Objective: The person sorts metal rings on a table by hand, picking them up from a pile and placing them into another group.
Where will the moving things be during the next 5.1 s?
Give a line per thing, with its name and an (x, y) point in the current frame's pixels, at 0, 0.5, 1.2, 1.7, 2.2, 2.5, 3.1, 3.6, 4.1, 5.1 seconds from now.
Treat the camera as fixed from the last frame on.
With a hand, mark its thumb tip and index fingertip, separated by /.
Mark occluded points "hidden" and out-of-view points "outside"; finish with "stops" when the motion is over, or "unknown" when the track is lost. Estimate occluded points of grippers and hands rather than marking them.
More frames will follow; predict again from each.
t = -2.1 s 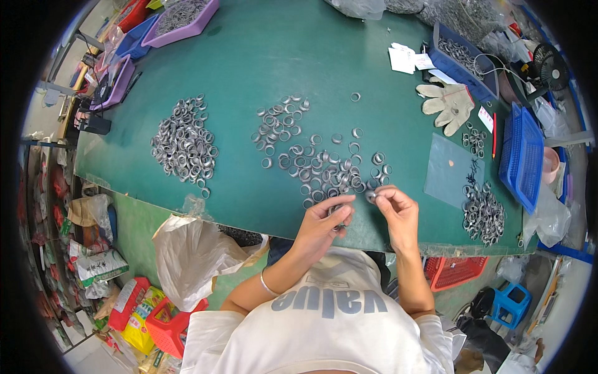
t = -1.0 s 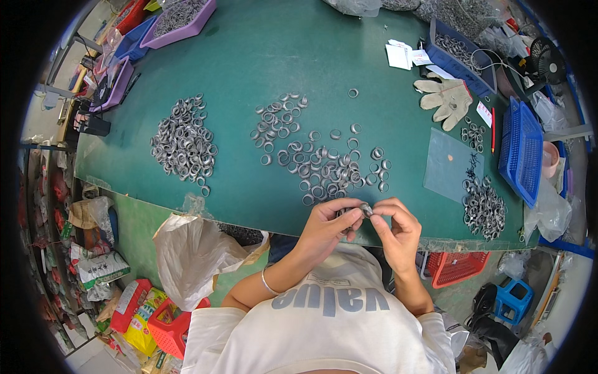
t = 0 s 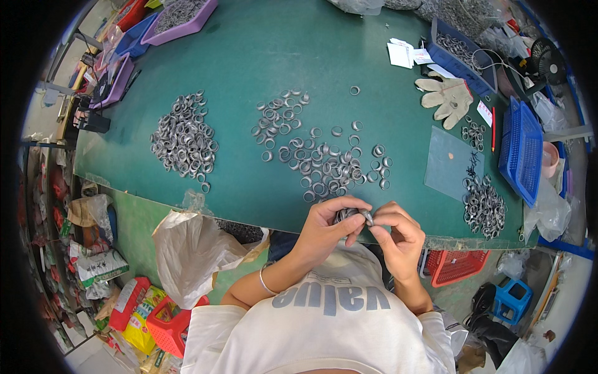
loose pile of metal rings: (322, 160) (322, 160) (322, 160) (322, 160) (316, 149) (314, 139) (341, 140) (344, 142) (334, 150) (334, 150)
left hand: (358, 217)/(366, 210) (358, 219)/(366, 211) (341, 199)/(348, 195) (196, 162)/(196, 149) (206, 161)/(195, 146) (201, 165)/(196, 149) (334, 142)/(324, 124) (340, 171)/(337, 146) (341, 207)/(354, 207) (332, 210)/(342, 197)
right hand: (368, 229)/(371, 222) (369, 229)/(371, 222) (386, 175)/(390, 162) (358, 187)/(363, 168) (328, 199)/(326, 169) (344, 172)/(344, 147) (363, 176)/(375, 149) (379, 165)/(378, 159) (357, 204)/(359, 198) (351, 175)/(354, 170)

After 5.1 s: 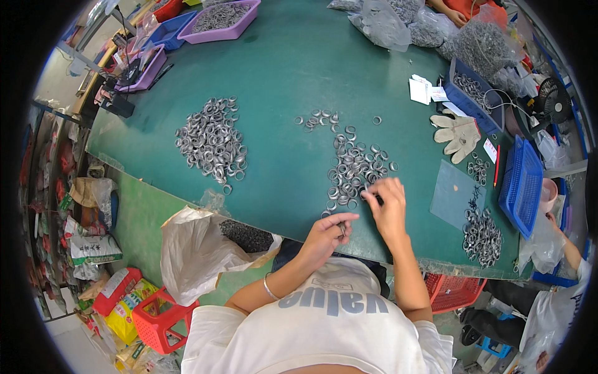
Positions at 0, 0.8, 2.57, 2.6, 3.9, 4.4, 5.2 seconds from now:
handful of metal rings: (341, 230) (344, 237) (347, 229) (350, 231) (355, 230) (354, 236) (357, 235)
metal ring: hidden hidden (370, 206) (361, 218) hidden hidden hidden
left hand: (346, 226)/(356, 216) (356, 224)/(366, 215) (355, 219)/(362, 210) (356, 218)/(363, 211) (357, 218)/(367, 217) (359, 224)/(367, 223) (363, 229)/(371, 225)
right hand: (366, 197)/(369, 192) (382, 175)/(383, 170) (373, 211)/(377, 208) (368, 220)/(371, 215) (384, 215)/(382, 211) (394, 197)/(398, 189) (399, 199)/(403, 194)

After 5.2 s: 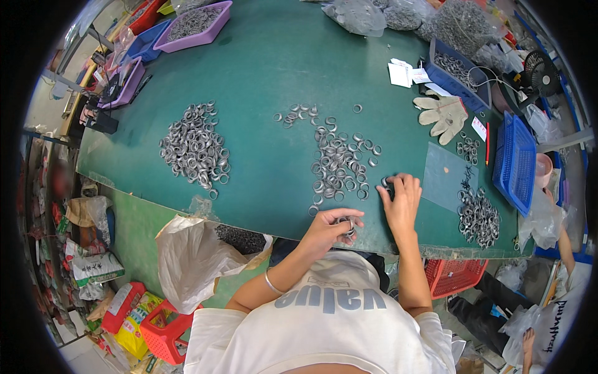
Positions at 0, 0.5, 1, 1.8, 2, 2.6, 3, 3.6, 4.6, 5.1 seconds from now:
handful of metal rings: (347, 227) (346, 227) (349, 224) (347, 221) (346, 220) (346, 217) (348, 215) (283, 180) hidden hidden
metal ring: (386, 182) (371, 205) hidden hidden hidden hidden hidden hidden hidden hidden
metal ring: hidden (389, 192) (389, 194) (355, 216) hidden hidden hidden hidden hidden hidden
left hand: (352, 221)/(360, 216) (348, 210)/(360, 217) (352, 219)/(360, 213) (348, 212)/(355, 207) (348, 213)/(354, 206) (348, 215)/(354, 204) (346, 213)/(353, 202) (279, 177)/(280, 169) (235, 129)/(236, 117) (335, 141)/(331, 123)
right hand: (387, 186)/(390, 181) (377, 206)/(369, 206) (389, 199)/(391, 188) (367, 223)/(359, 205) (372, 204)/(375, 190) (361, 212)/(368, 208) (365, 217)/(367, 213) (369, 209)/(368, 207) (372, 139)/(374, 124) (345, 163)/(342, 137)

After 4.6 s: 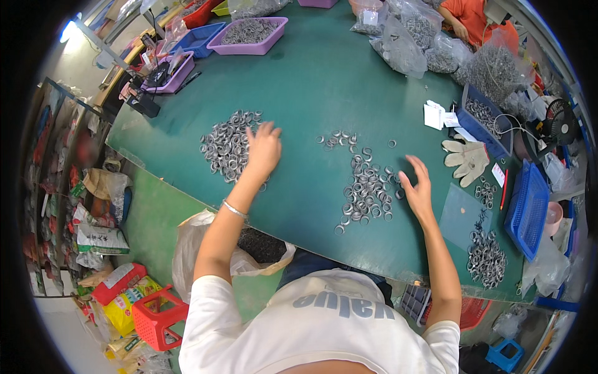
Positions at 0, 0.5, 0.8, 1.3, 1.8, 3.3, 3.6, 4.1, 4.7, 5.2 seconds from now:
metal ring: hidden hidden hidden hidden hidden hidden hidden (402, 218) (400, 216) (375, 245)
left hand: (278, 142)/(281, 131) (368, 170)/(367, 153) (371, 203)/(378, 184) (365, 239)/(372, 219) (365, 235)/(377, 245) (366, 244)/(375, 240) (370, 243)/(378, 238) (376, 247)/(384, 243) (374, 246)/(382, 244) (372, 239)/(380, 238)
right hand: (402, 174)/(405, 160) (374, 191)/(375, 167) (380, 198)/(380, 186) (395, 210)/(397, 207) (376, 241)/(377, 238) (398, 228)/(400, 219) (396, 230)/(396, 224) (405, 224)/(409, 217) (401, 222)/(406, 214) (378, 250)/(379, 242)

